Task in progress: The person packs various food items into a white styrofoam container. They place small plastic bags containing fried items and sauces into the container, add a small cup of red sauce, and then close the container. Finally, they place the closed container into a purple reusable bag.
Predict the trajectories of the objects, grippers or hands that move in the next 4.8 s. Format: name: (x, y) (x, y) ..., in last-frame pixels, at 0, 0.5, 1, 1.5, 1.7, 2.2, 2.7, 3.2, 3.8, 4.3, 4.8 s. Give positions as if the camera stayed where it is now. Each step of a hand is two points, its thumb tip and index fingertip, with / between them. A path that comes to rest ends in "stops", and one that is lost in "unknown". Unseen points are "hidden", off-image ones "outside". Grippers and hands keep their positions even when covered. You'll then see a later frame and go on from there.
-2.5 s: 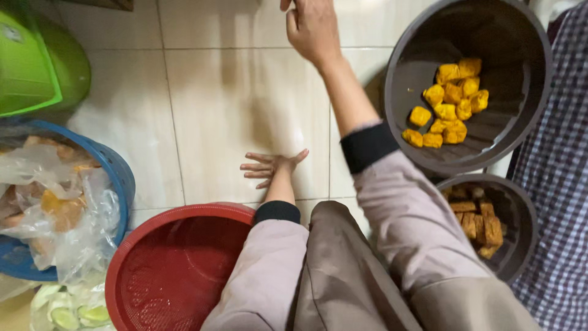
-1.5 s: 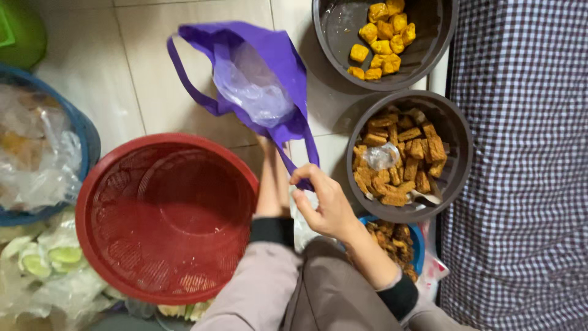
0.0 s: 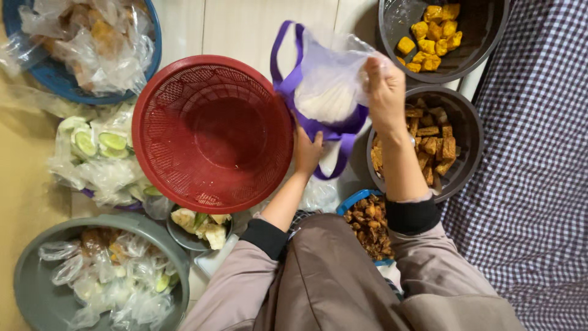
purple reusable bag: (322, 120) (303, 112) (335, 122) (318, 122) (314, 124) (321, 125) (337, 139) (325, 239) (315, 242) (315, 307) outside
clear plastic bag of rice: (329, 85) (386, 92) (296, 21) outside outside (236, 2) (236, 2) hidden hidden hidden hidden
small round teal container: hidden hidden hidden hidden hidden hidden hidden (308, 226) (305, 248) (304, 261) (366, 275)
left hand: (318, 133)/(299, 117) (303, 137)/(286, 112) (335, 158)/(342, 129) (335, 156)/(334, 131) (338, 159)/(331, 128) (330, 159)/(325, 136) (324, 195)/(320, 175) (300, 273)/(294, 256) (295, 312)/(295, 303) (297, 319)/(295, 316) outside
right hand: (376, 61)/(367, 85) (522, 38)/(471, 65) unknown

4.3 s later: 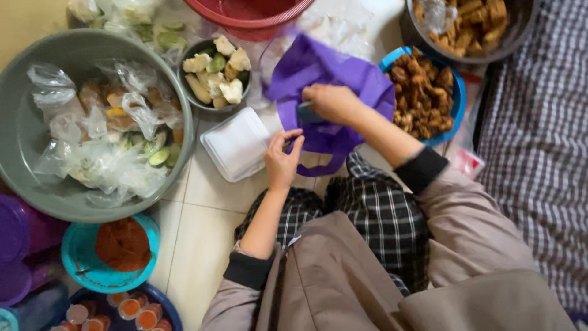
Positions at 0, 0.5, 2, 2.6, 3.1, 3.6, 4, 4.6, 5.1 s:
purple reusable bag: (329, 92) (319, 157) (369, 153) (329, 176) (331, 151) (321, 162) (319, 165) (335, 160) (320, 155)
white styrofoam container: (238, 144) (238, 144) (304, 124) (355, 127) (338, 148) (341, 148) (331, 168) hidden hidden
small round teal container: (310, 112) (380, 165) (369, 201) stops
left hand: (300, 137)/(298, 133) (303, 182)/(276, 154) (275, 179)/(267, 144) (318, 149)/(326, 127) (302, 174)/(307, 146) (327, 148)/(341, 128) (356, 139)/(358, 138) (313, 164)/(313, 134) (351, 176)/(351, 170)
right hand: (309, 103)/(306, 95) (382, 166)/(381, 164) (348, 164)/(336, 133) (385, 159)/(356, 151) (363, 158)/(356, 154) (331, 156)/(342, 144) (332, 152)/(338, 138) (339, 154)/(341, 141) (358, 168)/(368, 154)

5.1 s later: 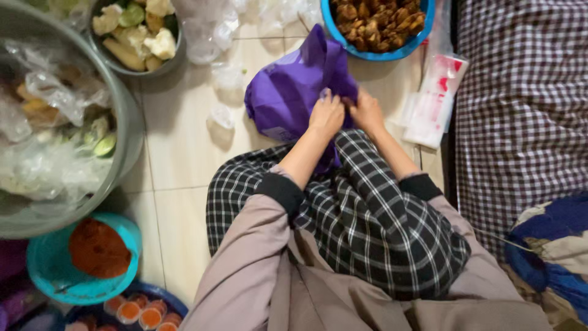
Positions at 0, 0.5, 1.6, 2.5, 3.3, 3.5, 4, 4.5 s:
purple reusable bag: (296, 92) (306, 104) (281, 119) (280, 106) (280, 104) (279, 100) (279, 113) (272, 98)
white styrofoam container: hidden hidden hidden (284, 111) (282, 112) (282, 112) (281, 113) (279, 100)
left hand: (339, 112)/(338, 107) (336, 106)/(336, 92) (230, 33)/(208, 25) (259, 150)/(265, 147) (286, 133)/(282, 114) (290, 135)/(286, 126) (245, 93)/(239, 75) (280, 129)/(270, 123)
right hand: (343, 99)/(352, 80) (351, 103)/(354, 87) (325, 81)/(322, 77) (320, 71)/(314, 71) (306, 105)/(304, 116) (308, 106)/(306, 118) (309, 108)/(308, 109) (299, 134)/(289, 123)

